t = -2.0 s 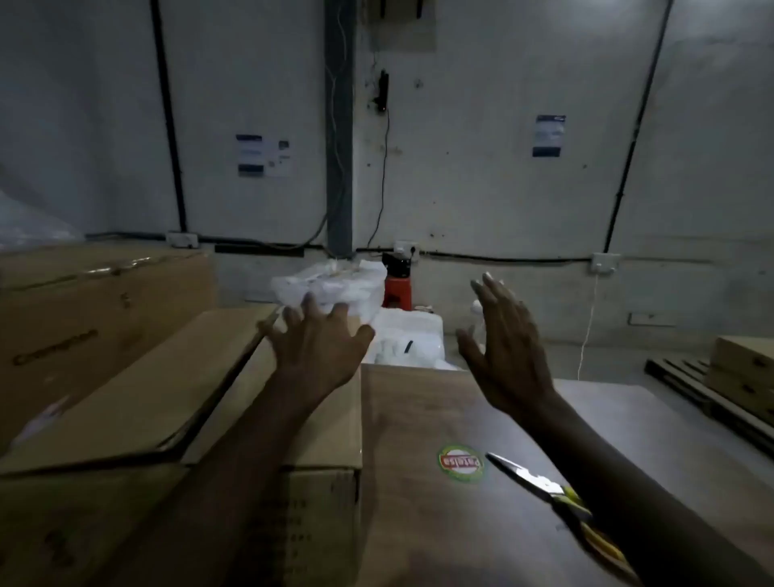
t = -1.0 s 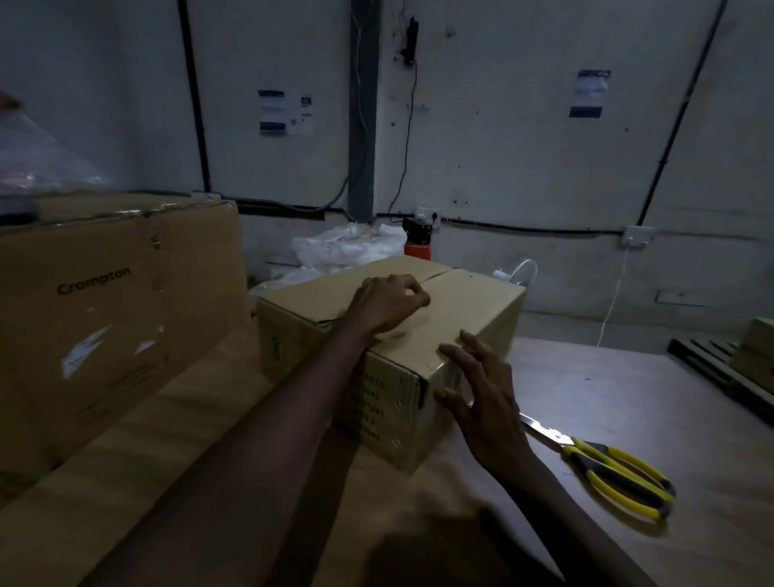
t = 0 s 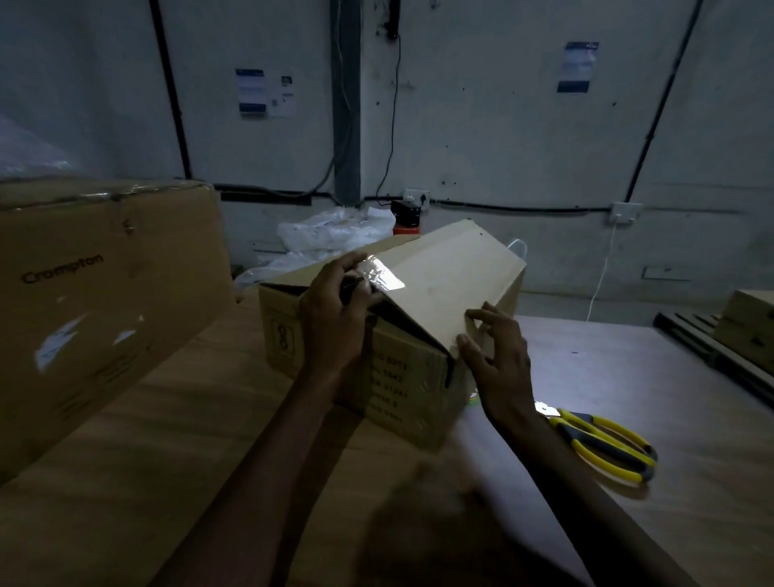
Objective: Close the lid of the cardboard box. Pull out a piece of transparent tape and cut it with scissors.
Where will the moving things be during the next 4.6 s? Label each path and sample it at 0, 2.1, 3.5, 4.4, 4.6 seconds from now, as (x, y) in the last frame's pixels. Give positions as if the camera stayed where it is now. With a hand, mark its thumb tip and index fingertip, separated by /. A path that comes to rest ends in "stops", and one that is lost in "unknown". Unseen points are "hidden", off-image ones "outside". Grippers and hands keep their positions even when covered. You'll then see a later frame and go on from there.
small brown cardboard box: (399, 324) (431, 324) (445, 316) stops
left hand: (366, 279)/(364, 251) (460, 279)/(466, 289) (753, 494)/(773, 426) (683, 341)/(690, 346) (612, 230)/(599, 243)
right hand: (460, 336)/(466, 312) (496, 317)/(486, 330) outside outside outside

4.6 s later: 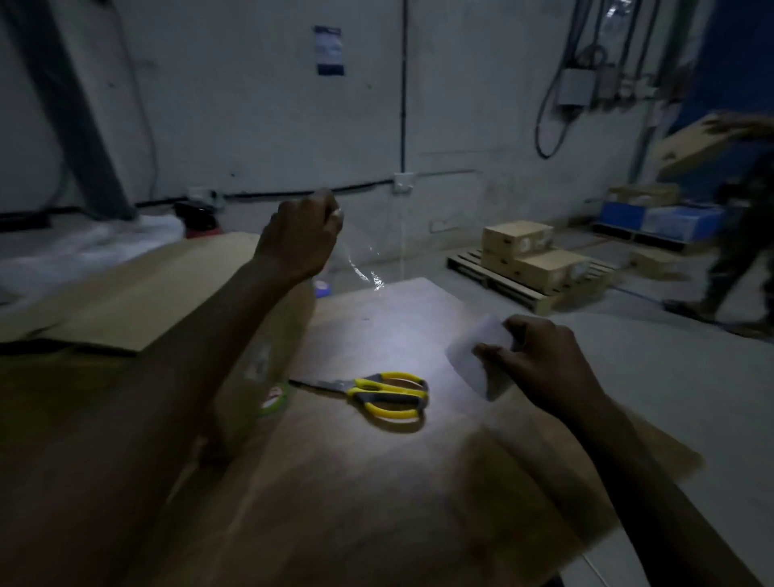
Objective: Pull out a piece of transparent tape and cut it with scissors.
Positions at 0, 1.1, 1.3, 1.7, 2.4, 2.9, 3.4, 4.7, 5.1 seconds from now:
yellow-handled scissors: (369, 392) (369, 392) (369, 392) (366, 394) (383, 312) (394, 287) (376, 313) (376, 360) (357, 396)
roll of transparent tape: (484, 357) (308, 410) (286, 437) (258, 450) stops
left hand: (338, 209)/(334, 223) (178, 178)/(174, 175) (228, 182)/(221, 183) (272, 198)/(264, 191) (272, 197)/(266, 189) (274, 195)/(269, 186) (283, 192)/(276, 185) (269, 193)/(260, 189) (266, 188)/(257, 188)
right hand: (477, 345)/(490, 342) (316, 359)/(317, 376) (350, 360)/(349, 379) (368, 401)/(388, 382) (367, 345)/(384, 301) (387, 356)/(380, 262) (378, 372)/(363, 285) (356, 380)/(391, 362) (353, 395)/(354, 370)

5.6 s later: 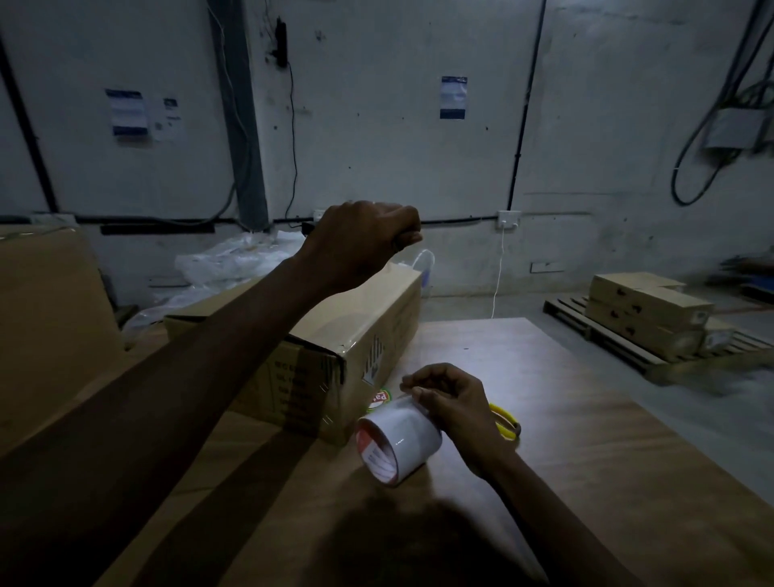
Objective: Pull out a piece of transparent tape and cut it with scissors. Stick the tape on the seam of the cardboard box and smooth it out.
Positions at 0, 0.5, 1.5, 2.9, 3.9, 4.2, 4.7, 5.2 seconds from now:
roll of transparent tape: (398, 441) (396, 449) (723, 482) hidden hidden hidden hidden hidden
strip of transparent tape: (399, 281) (395, 282) (468, 307) (324, 348) (330, 373) stops
left hand: (421, 230)/(405, 227) (420, 229)/(400, 227) (465, 298)/(459, 312) (308, 330)/(298, 339) (301, 357)/(300, 366) (304, 363)/(309, 374) (315, 361)/(313, 374) (313, 357)/(309, 372)
right hand: (416, 395)/(412, 383) (416, 387)/(415, 386) (677, 402)/(680, 397) (332, 326)/(345, 320) (355, 356)/(350, 351) (348, 358)/(347, 356) (333, 358)/(347, 360) (330, 355)/(344, 349)

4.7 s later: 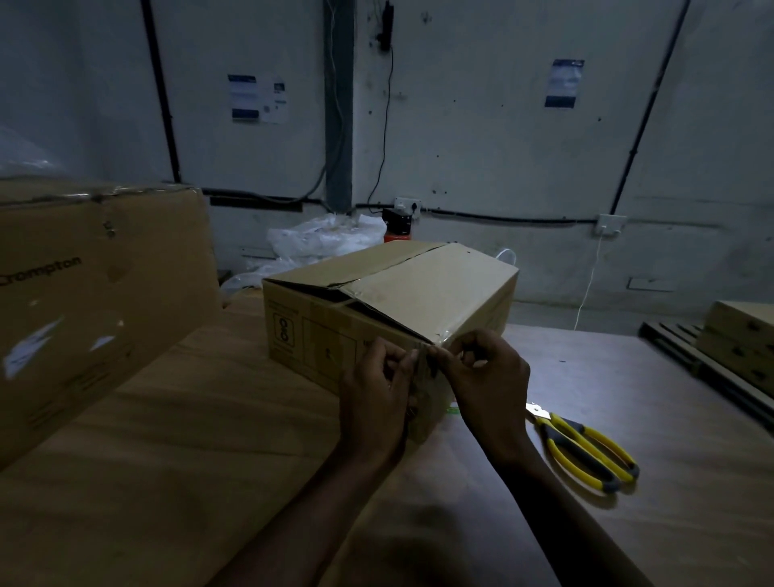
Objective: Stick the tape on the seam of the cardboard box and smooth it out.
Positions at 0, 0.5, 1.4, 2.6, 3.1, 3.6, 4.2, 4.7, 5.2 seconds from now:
strip of transparent tape: (423, 366) (422, 365) (425, 368) (437, 367) (441, 365) (445, 368) (459, 372) (457, 368) (450, 371)
left hand: (415, 349)/(407, 362) (410, 343)/(403, 359) (419, 354)/(387, 372) (436, 380)/(430, 315) (452, 386)/(429, 319) (449, 382)/(426, 322) (476, 346)/(473, 334) (469, 333)/(469, 325) (469, 324)/(463, 313)
right hand: (431, 348)/(448, 353) (427, 344)/(444, 341) (433, 339)/(442, 329) (443, 350)/(459, 337) (454, 350)/(467, 345) (457, 375)/(466, 369) (465, 375)/(464, 374) (459, 373)/(460, 370) (453, 370)/(459, 370)

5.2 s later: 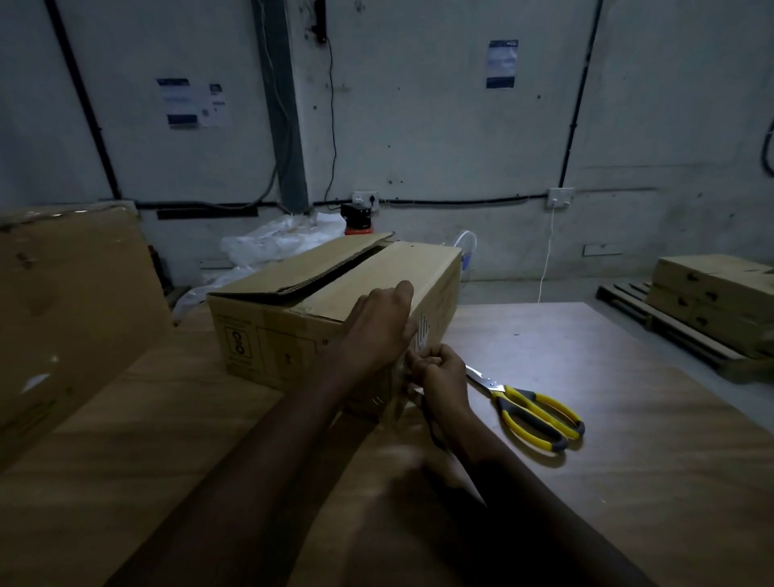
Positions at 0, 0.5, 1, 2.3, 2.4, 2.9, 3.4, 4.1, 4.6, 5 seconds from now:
left hand: (413, 311)/(406, 301) (394, 300)/(391, 303) (361, 306)/(371, 308) (395, 341)/(378, 308) (402, 363)/(376, 310) (387, 338)/(378, 312) (385, 325)/(378, 317) (400, 336)/(379, 318) (382, 327)/(384, 318) (372, 328)/(383, 314)
right hand: (407, 358)/(413, 357) (420, 347)/(410, 361) (419, 319)/(406, 337) (397, 345)/(403, 309) (391, 359)/(403, 308) (388, 353)/(399, 308) (401, 323)/(394, 305) (428, 318)/(421, 327) (413, 327)/(398, 351) (418, 333)/(406, 355)

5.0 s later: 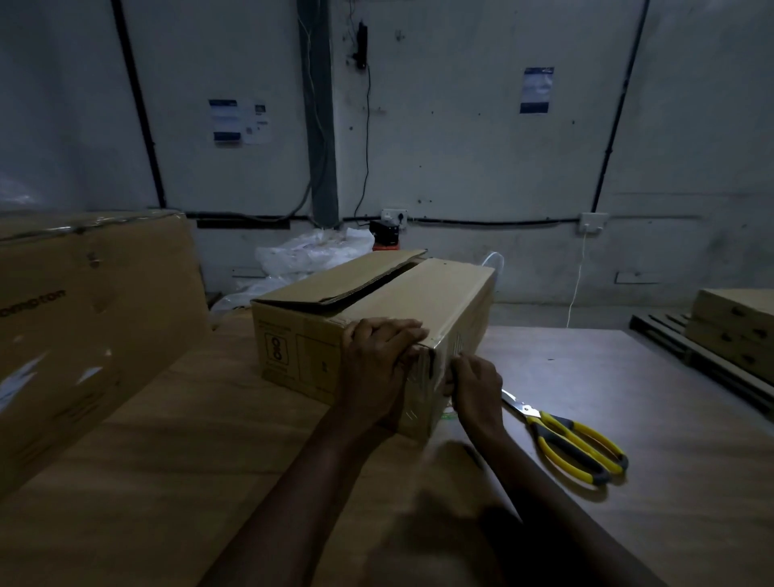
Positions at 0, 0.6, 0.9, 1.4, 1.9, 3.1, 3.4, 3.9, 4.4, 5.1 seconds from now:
left hand: (412, 343)/(422, 330) (381, 339)/(394, 323) (381, 337)/(396, 324) (379, 339)/(398, 324) (377, 350)/(396, 324) stops
right hand: (454, 351)/(442, 372) (405, 393)/(399, 380) (430, 356)/(429, 355) (410, 380)/(412, 369) (426, 368)/(422, 379) (436, 356)/(430, 331) (460, 350)/(451, 320) (484, 337)/(467, 332) (443, 371)/(444, 350) (452, 372)/(445, 366)

